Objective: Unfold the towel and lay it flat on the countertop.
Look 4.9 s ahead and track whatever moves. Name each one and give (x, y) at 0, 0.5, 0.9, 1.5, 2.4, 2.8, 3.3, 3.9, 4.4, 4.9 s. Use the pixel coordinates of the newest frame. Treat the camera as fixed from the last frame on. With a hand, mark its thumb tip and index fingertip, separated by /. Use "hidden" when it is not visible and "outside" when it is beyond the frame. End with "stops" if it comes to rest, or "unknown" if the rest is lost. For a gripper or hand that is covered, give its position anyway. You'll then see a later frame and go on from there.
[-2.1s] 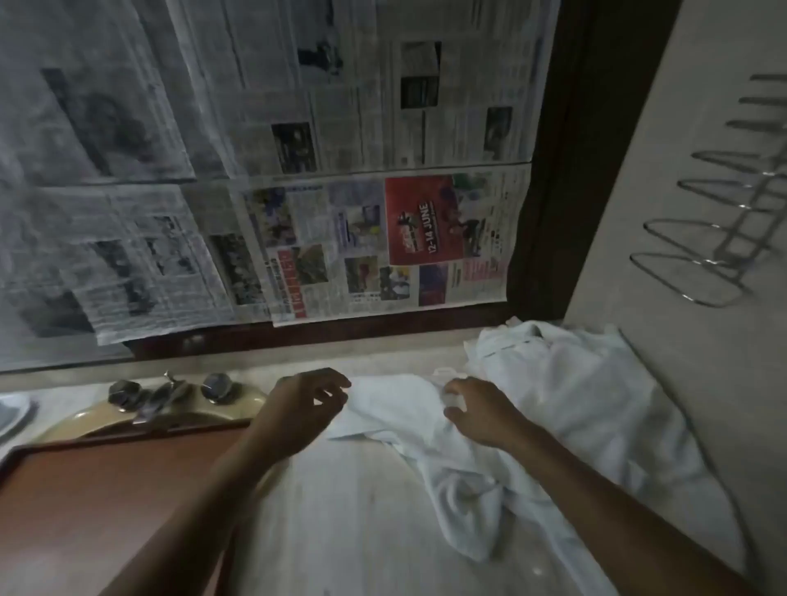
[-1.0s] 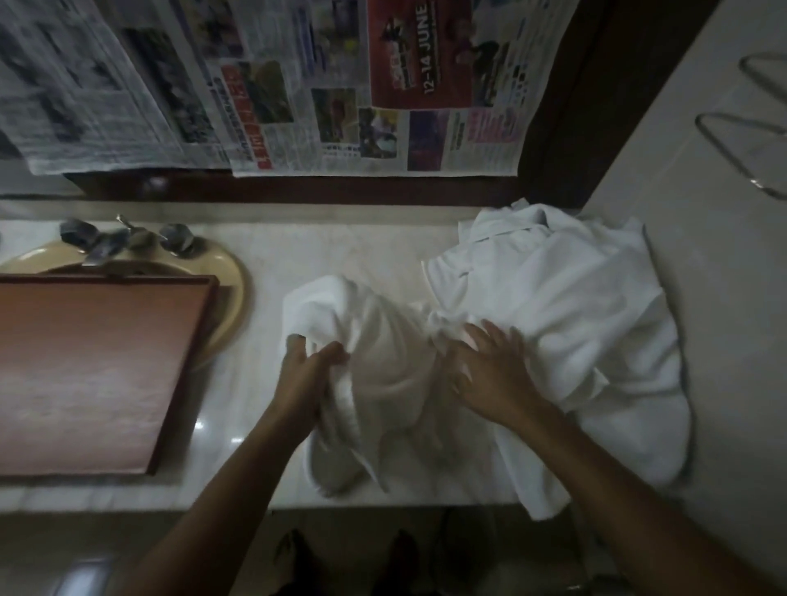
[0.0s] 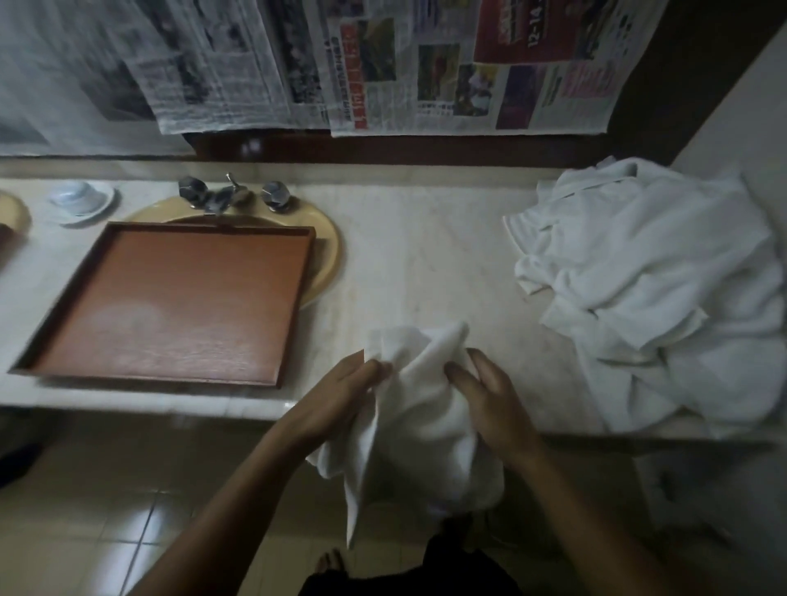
white hand towel: (416, 418) (342, 462) (293, 501) (348, 450) (359, 433) (361, 479) (296, 470) (346, 434) (427, 417) (446, 337)
left hand: (388, 358)/(403, 372) (291, 381)/(306, 393) (357, 412)/(388, 414) (258, 376)/(248, 367) (213, 325)/(221, 322) (392, 407)/(382, 355) (334, 365)/(355, 348) (272, 294)/(296, 320) (299, 351)/(309, 351) (309, 238)/(311, 251)
right hand: (450, 362)/(440, 359) (399, 436)/(400, 445) (360, 444)/(379, 335) (446, 371)/(463, 362) (529, 344)/(531, 366) (386, 320)/(354, 316) (350, 410)/(355, 359) (434, 469)/(457, 430) (537, 428)/(544, 418) (572, 257)/(601, 266)

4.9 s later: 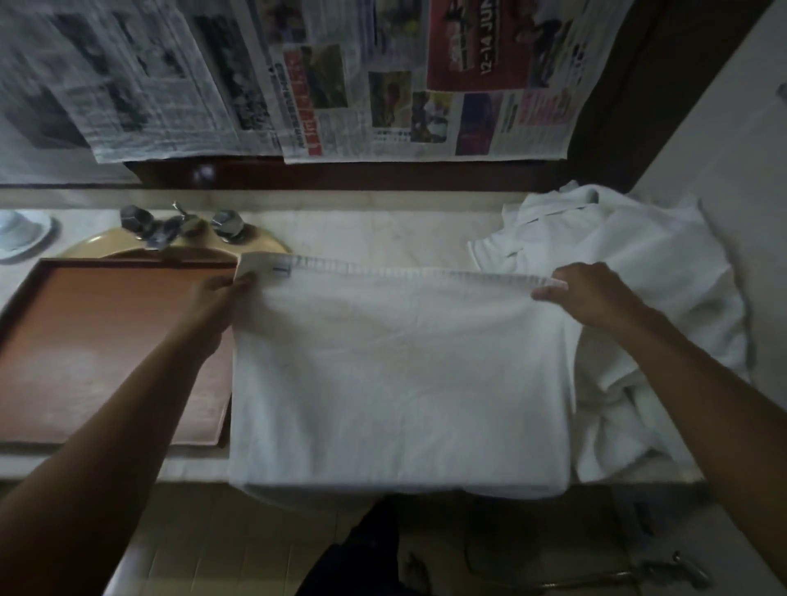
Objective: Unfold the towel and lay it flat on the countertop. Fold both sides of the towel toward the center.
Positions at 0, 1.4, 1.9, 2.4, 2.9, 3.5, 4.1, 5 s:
white hand towel: (403, 381) (408, 304) (407, 316) (412, 328) (413, 330) (409, 333) (416, 324) (354, 339)
left hand: (253, 279)/(258, 291) (389, 254)/(387, 234) (393, 301)/(392, 275) (391, 353)/(388, 324) (417, 337)/(413, 317) (538, 316)/(522, 307) (519, 308)/(523, 320) (297, 306)/(308, 309)
right hand: (533, 292)/(562, 301) (406, 261)/(411, 240) (414, 306)/(416, 282) (432, 358)/(433, 328) (497, 274)/(495, 262) (510, 216)/(521, 209) (535, 178)/(521, 173) (342, 192)/(343, 194)

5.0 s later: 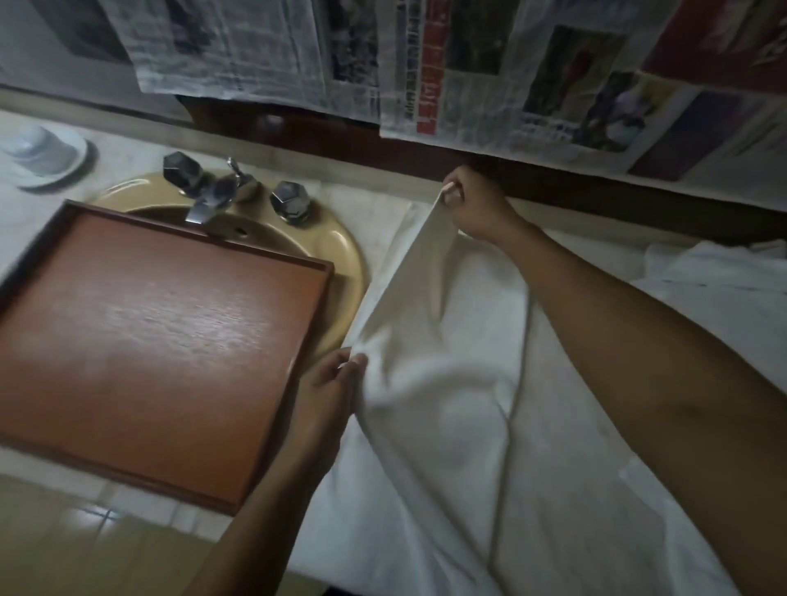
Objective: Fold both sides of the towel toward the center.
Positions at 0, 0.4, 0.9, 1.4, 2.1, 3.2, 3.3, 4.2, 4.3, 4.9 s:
white hand towel: (424, 406) (419, 392) (432, 384) (432, 388) (472, 400) (473, 387) (474, 391) (466, 388) (463, 387) (459, 392)
left hand: (363, 357)/(377, 363) (346, 336)/(348, 344) (345, 355)/(349, 356) (354, 360)/(353, 359) (400, 369)/(398, 380) (389, 365)/(383, 368) (390, 365)/(383, 368) (383, 404)/(364, 414) (380, 402)/(364, 412) (359, 430)/(341, 447)
right hand: (445, 192)/(446, 194) (422, 202)/(430, 209) (409, 210)/(426, 216) (534, 257)/(542, 253) (478, 246)/(487, 241) (444, 228)/(454, 216) (431, 275)/(433, 258) (438, 268)/(435, 239) (423, 296)/(419, 266) (420, 317)/(419, 286)

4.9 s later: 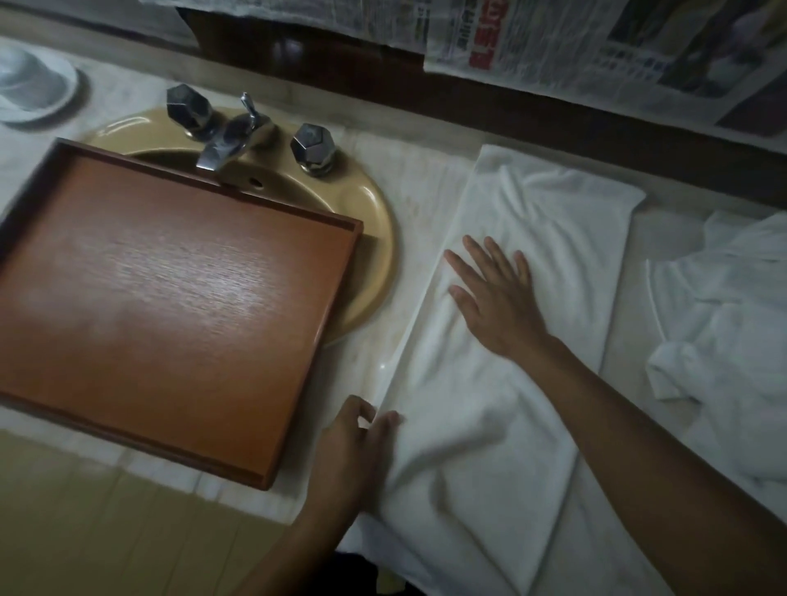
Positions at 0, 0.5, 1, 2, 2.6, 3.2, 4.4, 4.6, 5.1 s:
white hand towel: (498, 369) (495, 377) (490, 395) (479, 405) (484, 389) (493, 388) (512, 384) (514, 383) (512, 372)
left hand: (392, 405)/(373, 422) (394, 417)/(375, 420) (370, 498)/(373, 510) (304, 555)/(300, 574) (389, 398)/(379, 399) (362, 463)/(353, 461) (464, 403)/(466, 355) (478, 376)/(478, 325) (483, 350)/(482, 299)
right hand: (457, 286)/(455, 251) (428, 366)/(423, 331) (433, 360)/(426, 323) (402, 409)/(393, 366) (552, 428)/(573, 440) (537, 517)/(565, 492) (555, 413)/(575, 377) (568, 379)/(592, 347) (549, 375)/(568, 337)

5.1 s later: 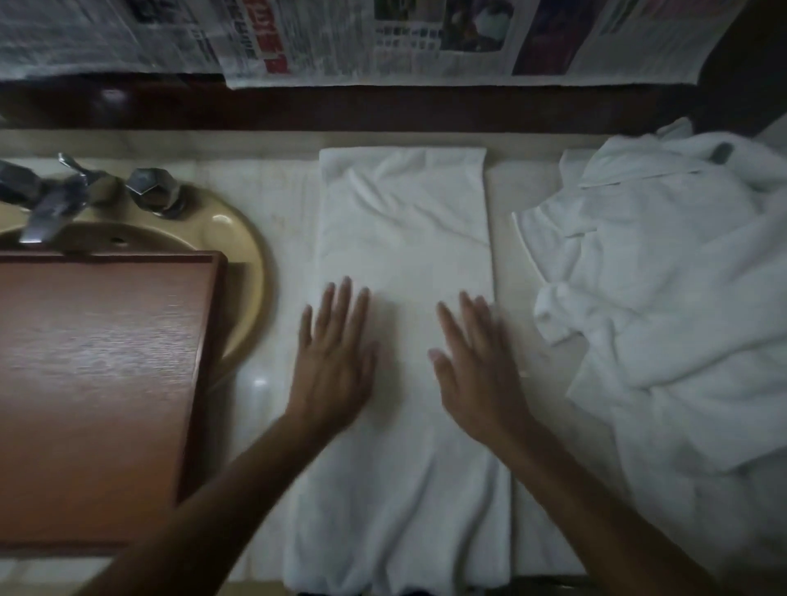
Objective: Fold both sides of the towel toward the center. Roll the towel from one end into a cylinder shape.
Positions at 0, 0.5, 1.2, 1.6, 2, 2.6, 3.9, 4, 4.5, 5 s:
white hand towel: (403, 356) (405, 348) (403, 348) (403, 355) (406, 361) (400, 363) (400, 373) (401, 374) (403, 378) (407, 387)
left hand: (368, 344)/(356, 295) (394, 301)/(385, 261) (383, 457)/(376, 403) (384, 471)/(372, 414) (385, 472)/(373, 415) (361, 518)/(348, 454) (309, 531)/(292, 513) (312, 541)/(299, 528) (309, 549)/(291, 556) (314, 559)/(302, 569)
right hand: (439, 348)/(449, 307) (426, 269)/(433, 240) (482, 475)/(498, 465) (496, 529)/(496, 518) (516, 554)/(504, 537) (457, 472)/(463, 419) (490, 562)/(477, 532) (496, 562)/(478, 529) (490, 571)/(488, 563) (505, 554)/(514, 568)

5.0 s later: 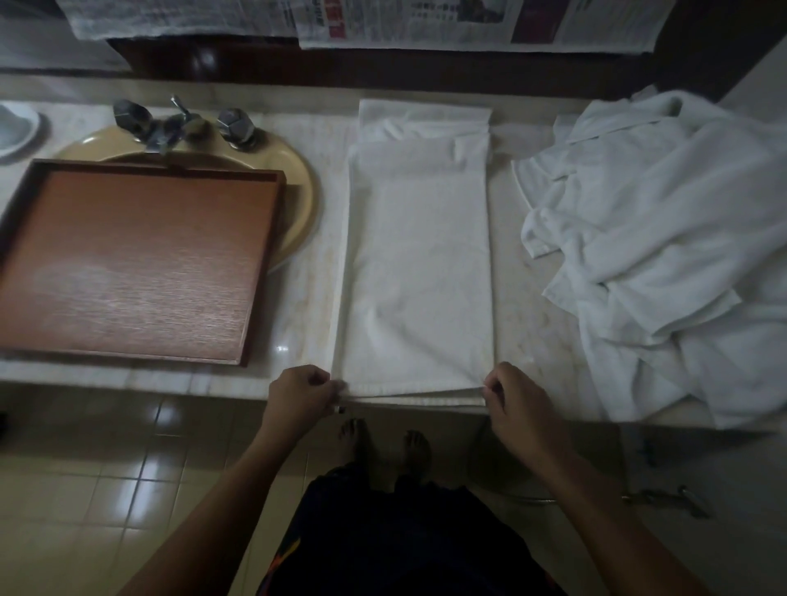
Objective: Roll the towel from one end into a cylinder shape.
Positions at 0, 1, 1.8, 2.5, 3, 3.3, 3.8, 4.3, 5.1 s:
white hand towel: (418, 256) (417, 255) (416, 250) (418, 254) (417, 251) (417, 250) (417, 250) (415, 245) (415, 239)
left hand: (342, 380)/(333, 388) (385, 350)/(378, 311) (343, 331)/(336, 292) (351, 397)/(367, 384) (354, 372)/(352, 368) (351, 380)/(366, 375) (332, 391)/(361, 373) (335, 375)/(353, 362) (334, 363)/(352, 360)
right hand: (485, 391)/(490, 394) (430, 347)/(437, 312) (480, 319)/(492, 293) (456, 399)/(449, 397) (450, 376)/(451, 373) (453, 382)/(437, 379) (470, 398)/(443, 371) (489, 397)/(460, 369) (476, 383)/(449, 365)

